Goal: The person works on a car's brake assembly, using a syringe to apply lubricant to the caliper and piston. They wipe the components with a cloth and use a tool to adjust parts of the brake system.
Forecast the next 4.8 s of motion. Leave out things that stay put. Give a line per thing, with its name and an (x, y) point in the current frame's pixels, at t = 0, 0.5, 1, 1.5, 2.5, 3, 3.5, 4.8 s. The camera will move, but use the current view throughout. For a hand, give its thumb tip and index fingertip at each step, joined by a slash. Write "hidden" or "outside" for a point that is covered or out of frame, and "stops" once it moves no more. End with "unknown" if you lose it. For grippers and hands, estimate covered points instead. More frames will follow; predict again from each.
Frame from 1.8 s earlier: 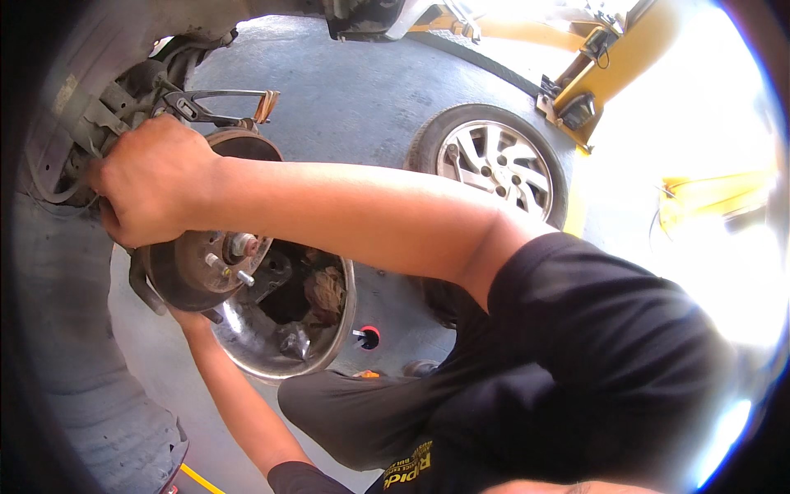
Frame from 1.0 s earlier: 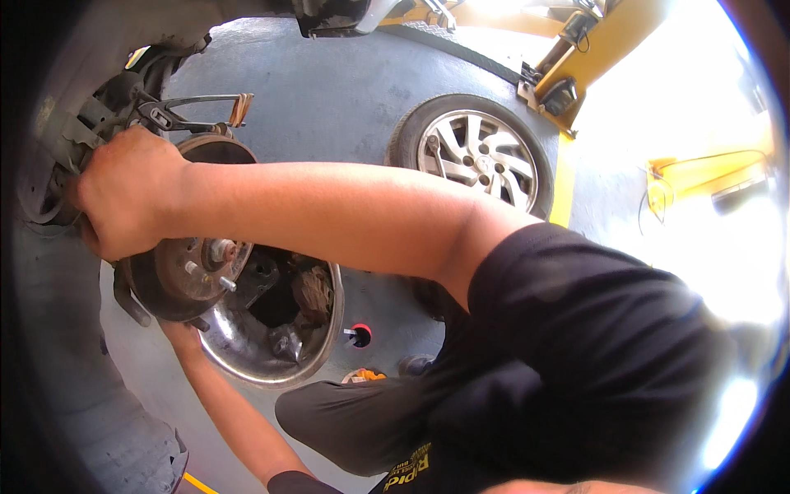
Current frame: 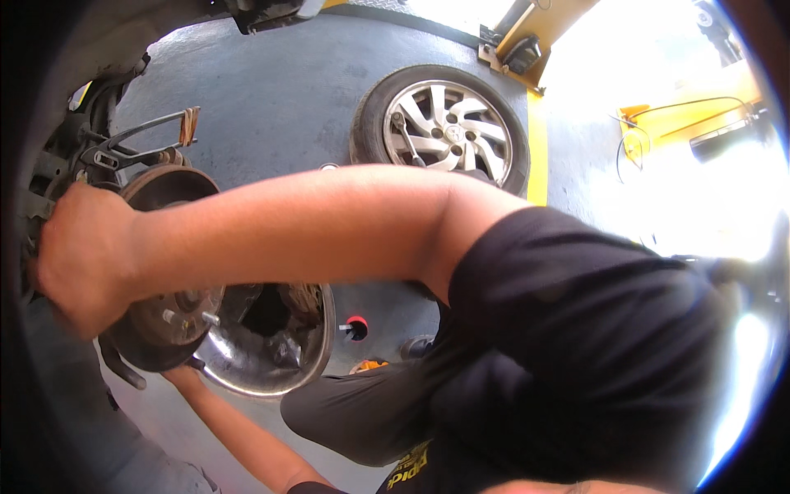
metal caliper slide pin: hidden hidden hidden hidden (175, 307) (149, 321) (170, 372) hidden
left hand: (165, 330)/(147, 318) (170, 316)/(147, 301) (158, 318)/(167, 305) (162, 310)/(170, 308) (150, 295)/(163, 305) (123, 312)/(138, 318) (137, 363)/(154, 368) (377, 378)/(378, 386)
right hand: (85, 308)/(88, 283) (79, 301)/(74, 274) (57, 283)/(52, 259) (60, 297)/(57, 263) (56, 205)/(51, 195) (55, 243)/(54, 222) (44, 282)/(39, 259) (373, 363)/(367, 361)

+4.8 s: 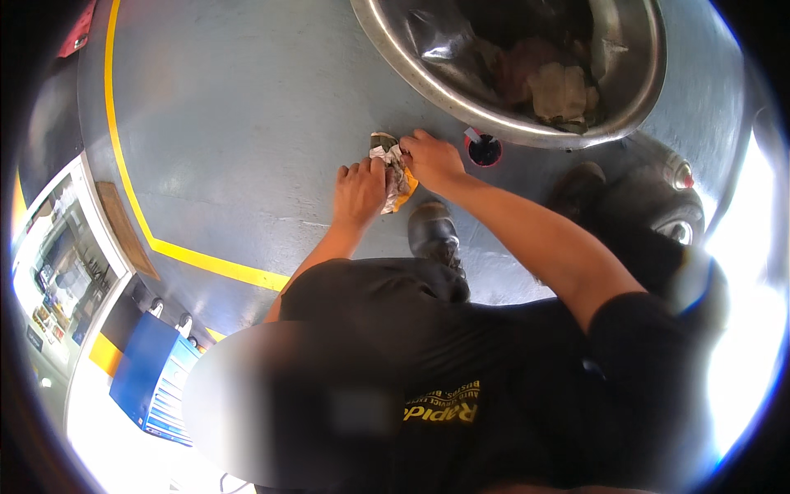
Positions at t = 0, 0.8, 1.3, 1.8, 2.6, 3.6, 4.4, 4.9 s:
round beige, olive and orange patchwork rag: (394, 173) (438, 184) stops
left hand: (388, 170)/(374, 173) (321, 11)/(293, 35) unknown
right hand: (411, 161)/(410, 150) (436, 206)/(436, 198) (728, 399)/(757, 325) unknown

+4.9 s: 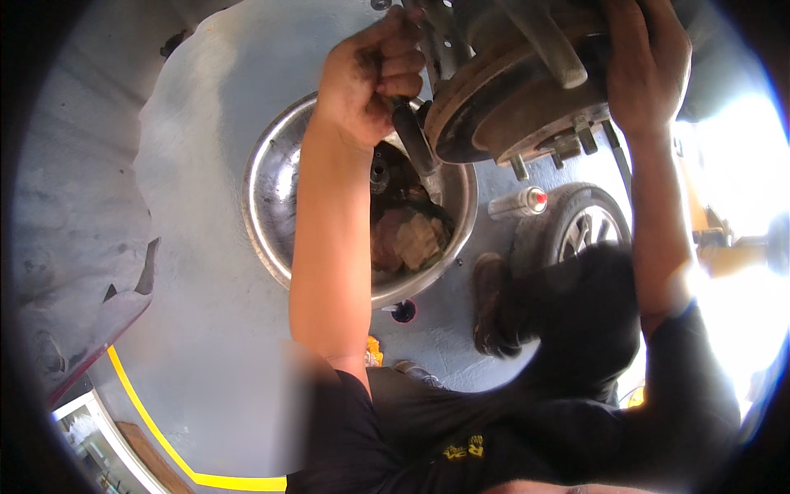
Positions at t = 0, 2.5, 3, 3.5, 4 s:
metal caliper slide pin: (395, 99) hidden hidden (384, 85) (379, 91)
right hand: outside (660, 212)/(648, 195) unknown

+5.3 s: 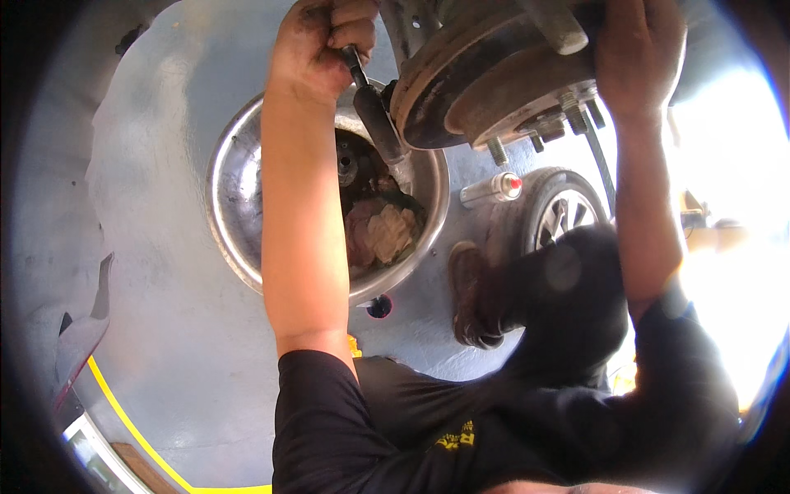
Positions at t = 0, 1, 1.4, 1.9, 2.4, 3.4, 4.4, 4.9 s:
metal caliper slide pin: (354, 65) (311, 72) (291, 97) (280, 181) (258, 280) (240, 294) (274, 265) (264, 384)
round beige, olive and orange patchwork rag: (354, 347) (354, 347) (354, 347) (354, 347) (354, 347) (354, 347) (354, 347) (339, 373)
dark green rag with beige patch: (391, 231) (391, 231) (391, 231) (391, 231) (389, 233) (332, 252) (390, 229) (381, 247)
left hand: outside (261, 2)/(270, 5) (235, 6)/(243, 11) (239, 94)/(244, 111) (197, 208)/(204, 225) (132, 270)/(173, 220) (163, 212)/(194, 211) (181, 382)/(201, 370)
right hand: outside outside outside (421, 224)/(417, 212) (384, 222)/(384, 218) (329, 187)/(315, 235) (391, 234)/(383, 215) (344, 360)/(335, 353)

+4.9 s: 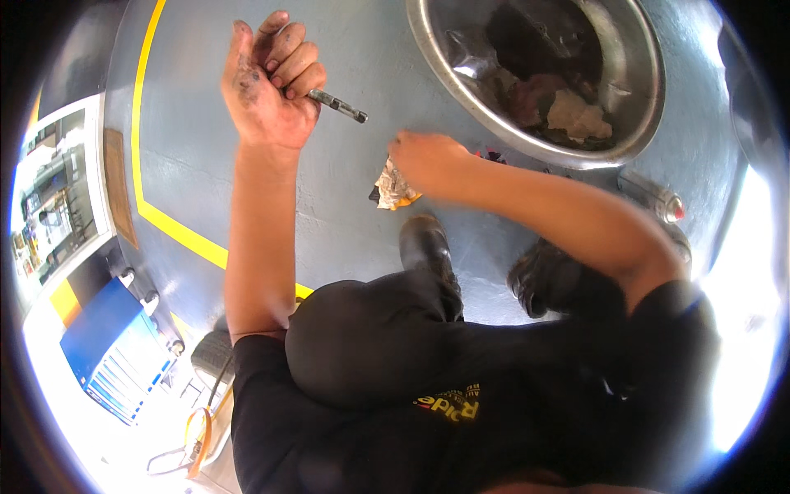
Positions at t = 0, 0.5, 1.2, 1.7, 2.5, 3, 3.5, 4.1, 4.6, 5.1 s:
metal caliper slide pin: (333, 103) (345, 128) (325, 110) (328, 103) (336, 103) (306, 107) (337, 110) (324, 106) (341, 82) (361, 70)
round beige, olive and orange patchwork rag: (395, 185) (417, 156) (343, 138) (372, 168) (375, 159) (386, 149) (378, 151) (372, 151) (369, 150) (414, 163)
left hand: (239, 25)/(282, 21) (262, 72)/(295, 69) (233, 81)/(256, 65) (228, 56)/(270, 41) (242, 49)/(282, 34) (201, 68)/(219, 51) (252, 51)/(289, 32) (310, 104)/(312, 99) (319, 79)/(323, 68) (354, 62)/(348, 45)
right hand: (415, 177)/(413, 164) (411, 137)/(416, 144) (356, 128)/(334, 97) (345, 106)/(341, 107) (355, 86)/(352, 98) (410, 78)/(401, 86) (358, 90)/(348, 115) (354, 118)/(359, 110) (376, 111)/(374, 114) (452, 176)/(456, 158)

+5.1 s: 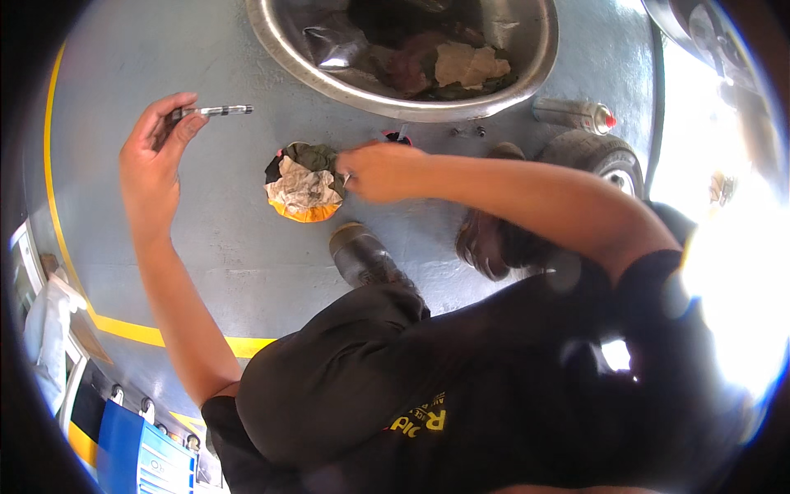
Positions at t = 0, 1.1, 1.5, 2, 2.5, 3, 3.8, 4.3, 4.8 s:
metal caliper slide pin: (212, 111) (294, 131) (302, 132) (318, 134) (328, 171) (297, 143) (227, 69) (207, 63) (212, 47)
flat metal grease applicator blade: hidden hidden (414, 147) (421, 165) (401, 166) (341, 117) (249, 30) (237, 9) (234, 17)
left hand: (201, 107)/(192, 91) (279, 134)/(280, 117) (286, 134)/(289, 117) (304, 139)/(308, 122) (313, 182)/(314, 167) (273, 159)/(279, 144) (212, 113)/(203, 108) (205, 111)/(182, 102) (194, 96)/(193, 83)
right hand: (352, 177)/(352, 158) (412, 163)/(401, 157) (440, 160)/(426, 154) (442, 163)/(435, 161) (438, 147)/(436, 140) (434, 102)/(399, 90) (357, 44)/(301, 20) (344, 14)/outside (308, 15)/(268, 4)

